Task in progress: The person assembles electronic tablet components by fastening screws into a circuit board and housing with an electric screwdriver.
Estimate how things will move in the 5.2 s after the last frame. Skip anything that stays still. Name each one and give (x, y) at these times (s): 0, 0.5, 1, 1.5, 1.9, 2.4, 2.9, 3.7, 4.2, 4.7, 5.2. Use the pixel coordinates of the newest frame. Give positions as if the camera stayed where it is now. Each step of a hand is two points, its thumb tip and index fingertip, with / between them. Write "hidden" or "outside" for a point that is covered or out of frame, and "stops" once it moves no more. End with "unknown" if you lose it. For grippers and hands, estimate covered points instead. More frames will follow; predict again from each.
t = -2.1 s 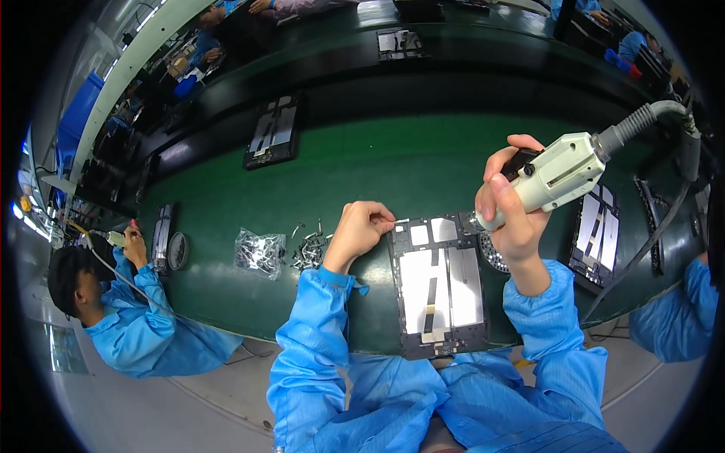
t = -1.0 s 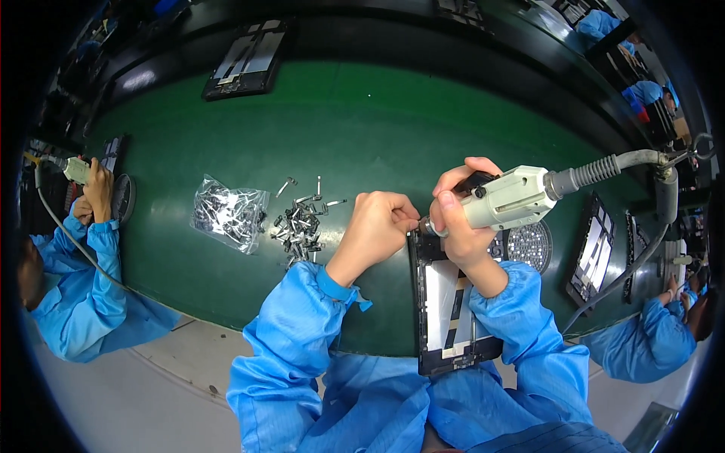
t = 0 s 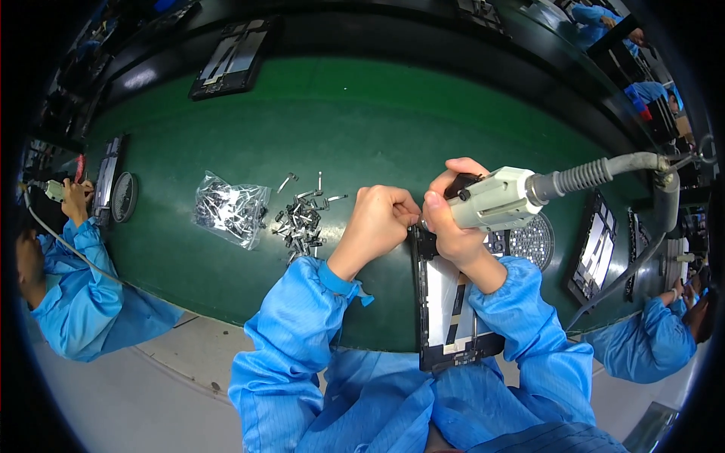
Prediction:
white electric screwdriver: (491, 202) (622, 185) (692, 290) (694, 337) (688, 347) (685, 345) (697, 316) (579, 233) (577, 233) (576, 233) (572, 244)
black tablet housing with silver panel: (457, 297) (457, 297) (452, 233) (402, 57) (368, 58) stops
black tablet housing with silver panel: (595, 249) (595, 249) (595, 249) (595, 249) (596, 253) (593, 250) (557, 185) (435, 271) stops
left hand: (411, 217)/(413, 214) (414, 353)/(393, 316) (413, 296)/(393, 258) (392, 90)/(376, 80) (573, 252)/(560, 230) (580, 251)/(573, 249) (521, 184)/(502, 135) (386, 307)/(369, 268) (376, 301)/(373, 286) stops
right hand: (424, 197)/(445, 160) (582, 160)/(606, 130) (695, 272)/(703, 246) (688, 337)/(700, 300) (689, 322)/(698, 312) (687, 320)/(698, 314) (697, 290)/(711, 271) (548, 224)/(567, 199) (544, 223)/(563, 198) (544, 223)/(565, 198) (532, 243)/(549, 214)

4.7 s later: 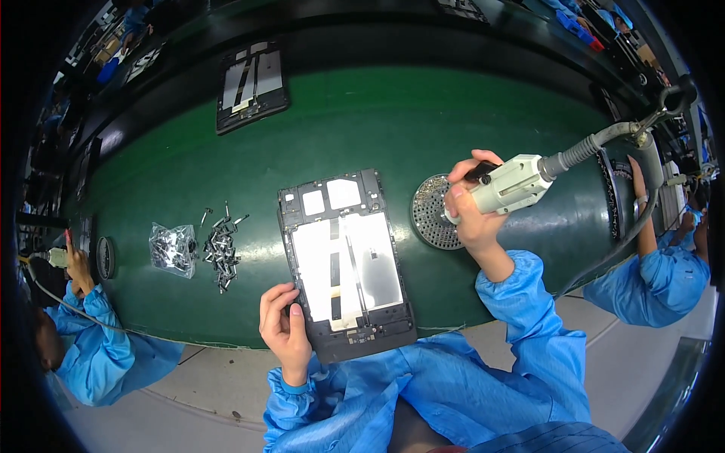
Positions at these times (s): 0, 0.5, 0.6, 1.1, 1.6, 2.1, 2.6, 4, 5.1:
white electric screwdriver: (504, 188) (496, 203) (502, 197) (501, 197) (505, 201) (506, 192) (523, 159) (538, 106) (521, 105)
black tablet housing with silver panel: (346, 264) (346, 264) (346, 264) (346, 264) (346, 264) (346, 264) (346, 264) (346, 264) (349, 280)
small flex cable component: hidden hidden hidden hidden hidden hidden hidden (292, 188) (297, 207)
left hand: (296, 305)/(296, 293) (297, 305)/(297, 293) (297, 305)/(297, 294) (298, 305)/(297, 294) (297, 306)/(297, 294) (296, 305)/(296, 293) (280, 273)/(275, 260) (278, 189)/(279, 183) (282, 208)/(281, 202)
right hand: (456, 187)/(477, 150) (443, 214)/(452, 176) (448, 202)/(464, 164) (446, 202)/(464, 161) (447, 206)/(470, 159) (457, 198)/(479, 150) (477, 153)/(495, 109) (491, 72)/(511, 42) (467, 76)/(489, 41)

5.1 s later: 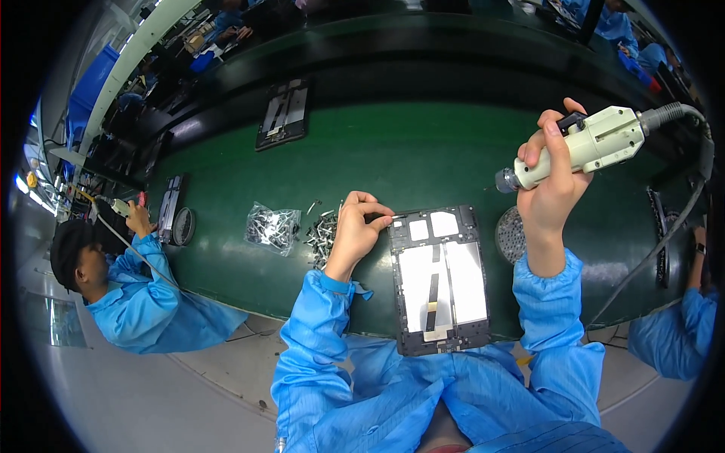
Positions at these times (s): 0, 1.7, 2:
white electric screwdriver: (583, 147) (434, 177) (434, 176)
black tablet housing with silver panel: (439, 280) (405, 276) (405, 276)
left hand: (385, 214)/(385, 210) (398, 221)/(401, 218) (398, 221)/(401, 218)
right hand: (551, 125)/(564, 101) (390, 185)/(400, 150) (389, 185)/(398, 151)

